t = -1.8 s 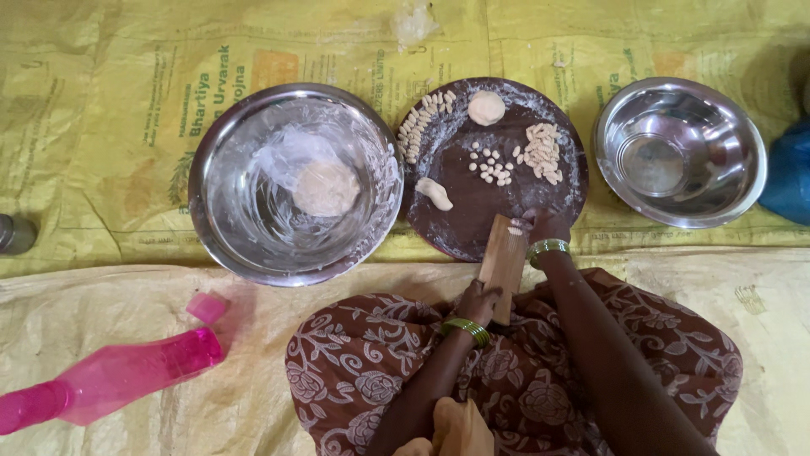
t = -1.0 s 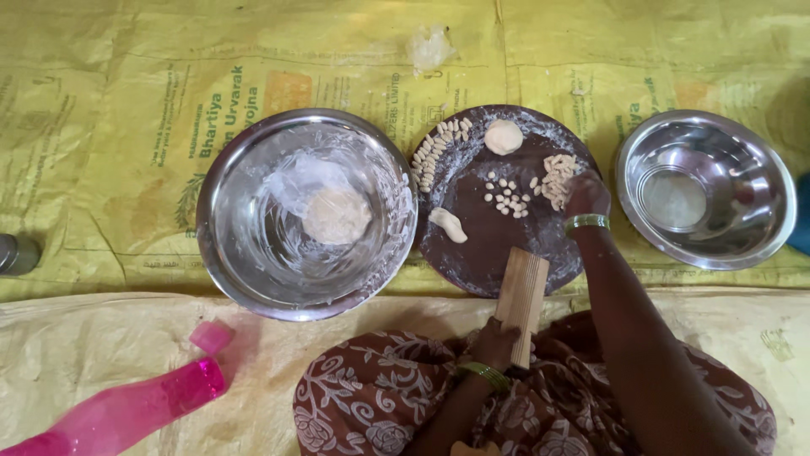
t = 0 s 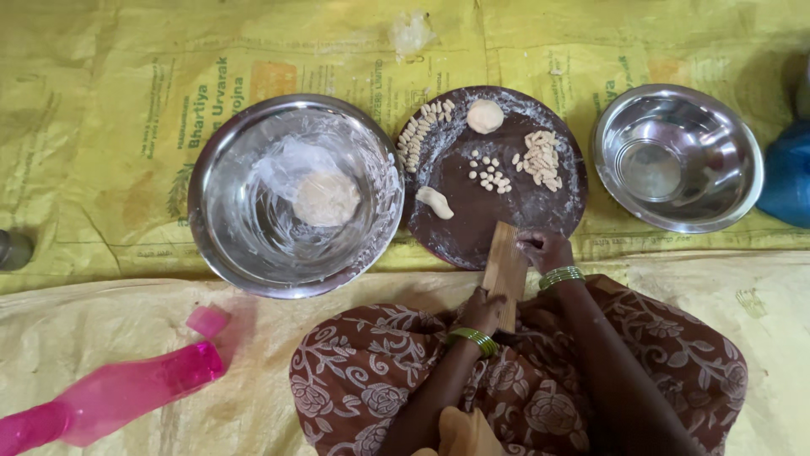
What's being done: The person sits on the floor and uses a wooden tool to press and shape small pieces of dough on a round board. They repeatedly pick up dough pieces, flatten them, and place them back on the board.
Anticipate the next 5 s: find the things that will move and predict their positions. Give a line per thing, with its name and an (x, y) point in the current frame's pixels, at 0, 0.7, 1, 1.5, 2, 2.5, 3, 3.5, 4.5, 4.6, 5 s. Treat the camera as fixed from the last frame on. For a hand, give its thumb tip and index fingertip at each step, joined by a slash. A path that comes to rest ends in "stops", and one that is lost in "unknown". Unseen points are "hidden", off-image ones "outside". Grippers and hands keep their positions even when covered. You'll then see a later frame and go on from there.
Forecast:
ridged wooden paddle: (505, 275) (502, 277) (501, 274) (504, 273) (501, 276) (500, 274) (503, 274) (499, 271) (479, 250) stops
small dough piece: (520, 244) (513, 256) (512, 250) (514, 242) (512, 236) (545, 189) hidden hidden hidden hidden hidden
left hand: (503, 298)/(494, 292) (504, 297)/(492, 294) (500, 297)/(493, 294) (500, 296)/(493, 295) (499, 297)/(491, 294) (497, 297)/(491, 295) (501, 298)/(494, 293) (498, 299)/(502, 292) (468, 279)/(468, 273) (459, 279)/(458, 272) (432, 267)/(429, 262)
right hand: (520, 243)/(522, 237) (512, 256)/(514, 254) (508, 252)/(516, 245) (510, 239)/(522, 235) (518, 222)/(523, 218) (544, 192)/(546, 189) (526, 188)/(522, 182) (511, 199)/(514, 192) (490, 224)/(485, 212) stops

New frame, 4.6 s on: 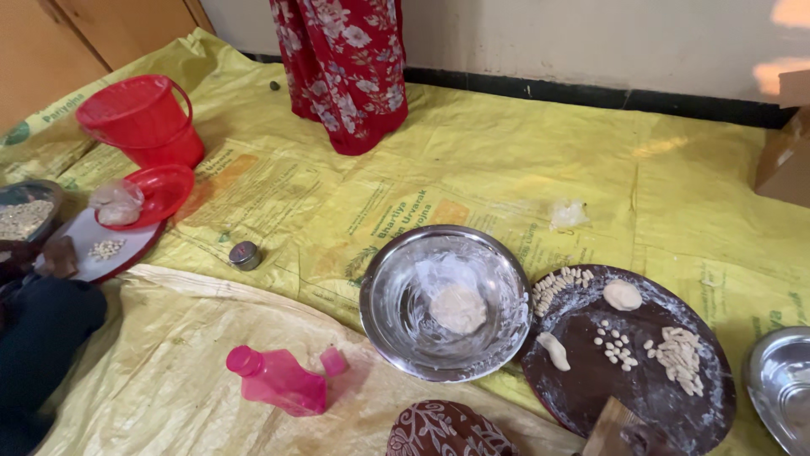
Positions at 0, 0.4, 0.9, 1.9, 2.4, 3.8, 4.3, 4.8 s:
ridged wooden paddle: (607, 431) (609, 428) outside outside outside outside (610, 455) outside
small dough piece: hidden hidden hidden hidden hidden hidden (634, 406) (628, 425)
left hand: (578, 452)/(577, 446) (552, 423)/(549, 417) outside outside outside outside outside outside
right hand: (622, 412)/(621, 398) (618, 410)/(623, 398) (630, 439)/(639, 436) (624, 439)/(635, 438) (641, 426)/(648, 421) (629, 385)/(631, 373) (627, 401)/(630, 393) (618, 450)/(626, 445)

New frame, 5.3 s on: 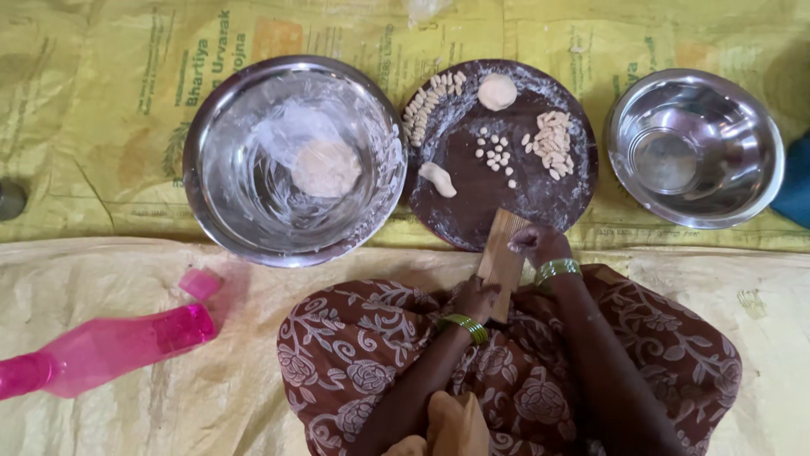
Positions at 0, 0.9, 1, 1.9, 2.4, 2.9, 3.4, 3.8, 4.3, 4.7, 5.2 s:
small dough piece: (513, 246) (515, 226) (517, 225) (531, 197) (540, 178) (540, 178) (540, 178) (540, 178) (540, 178) (540, 178) hidden
small dough piece: (511, 184) (511, 184) (511, 184) (511, 184) (543, 220) (521, 242) (516, 238) (517, 229) (519, 227) (535, 212) hidden
right hand: (510, 246)/(516, 241) (515, 219)/(523, 214) (519, 219)/(528, 214) (541, 187)/(534, 181) (529, 217)/(532, 213) (518, 241)/(522, 236) (511, 237)/(523, 228) (516, 225)/(529, 215) (517, 218)/(522, 213) (548, 190)/(541, 189) (551, 180)/(539, 171)

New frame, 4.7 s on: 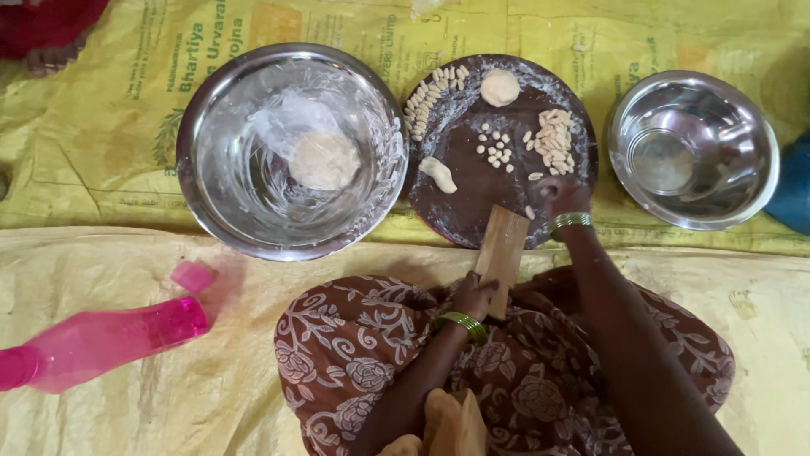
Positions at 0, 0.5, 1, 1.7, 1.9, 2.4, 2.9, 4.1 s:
small dough piece: hidden hidden hidden (508, 240) (510, 234) (510, 218) hidden (551, 186)
right hand: (543, 189)/(536, 188) (546, 180)/(534, 170) (518, 175)/(515, 173) (505, 238)/(509, 233) (505, 232)/(511, 228) (512, 211)/(516, 208) (530, 195)/(528, 192) (512, 240)/(513, 236)

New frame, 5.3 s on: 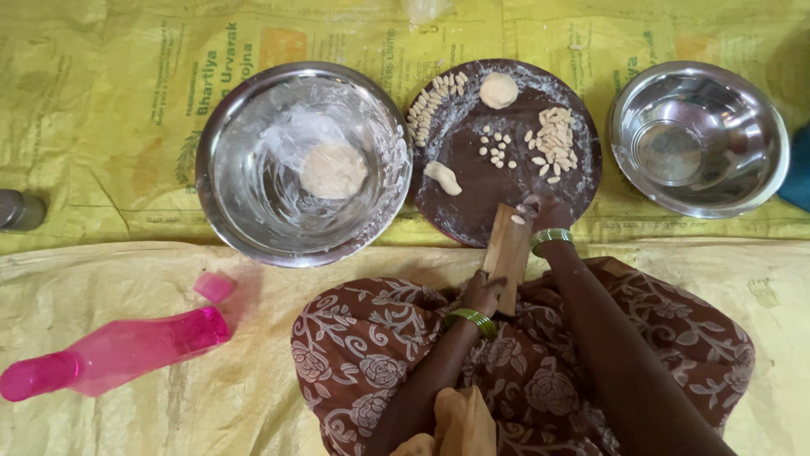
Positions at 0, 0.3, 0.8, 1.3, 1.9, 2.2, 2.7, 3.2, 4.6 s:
small dough piece: (518, 219) (515, 220) (527, 200) (539, 180) (539, 180) (539, 180) (539, 180) (539, 180) hidden
small dough piece: hidden hidden hidden (521, 213) (514, 235) (514, 227) (516, 221) hidden hidden
right hand: (521, 207)/(526, 204) (516, 211)/(517, 208) (525, 162)/(516, 153) (522, 212)/(522, 209) (512, 233)/(515, 228) (511, 225)/(518, 217) (523, 203)/(527, 200) (559, 176)/(552, 168) (536, 153)/(526, 152)

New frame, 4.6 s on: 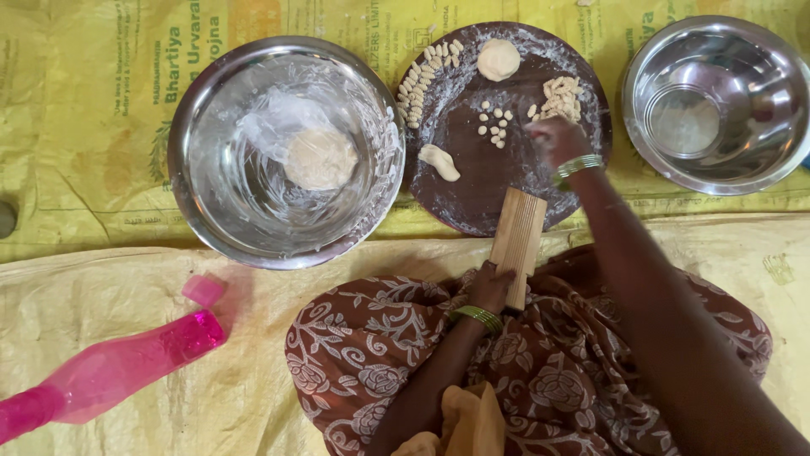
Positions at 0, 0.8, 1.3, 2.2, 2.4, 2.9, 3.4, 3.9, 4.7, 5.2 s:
small dough piece: hidden (536, 185) (521, 230) (528, 207) (527, 206) hidden hidden hidden hidden hidden
small dough piece: hidden hidden hidden hidden hidden hidden hidden (530, 158) (525, 228) (523, 216)
right hand: (541, 132)/(530, 131) (536, 185)/(535, 180) (519, 230)/(521, 226) (531, 199)/(541, 190) (532, 199)/(537, 195) (581, 131)/(575, 129) (509, 113)/(505, 111) (530, 155)/(530, 152) (523, 226)/(531, 223) (520, 214)/(536, 200)

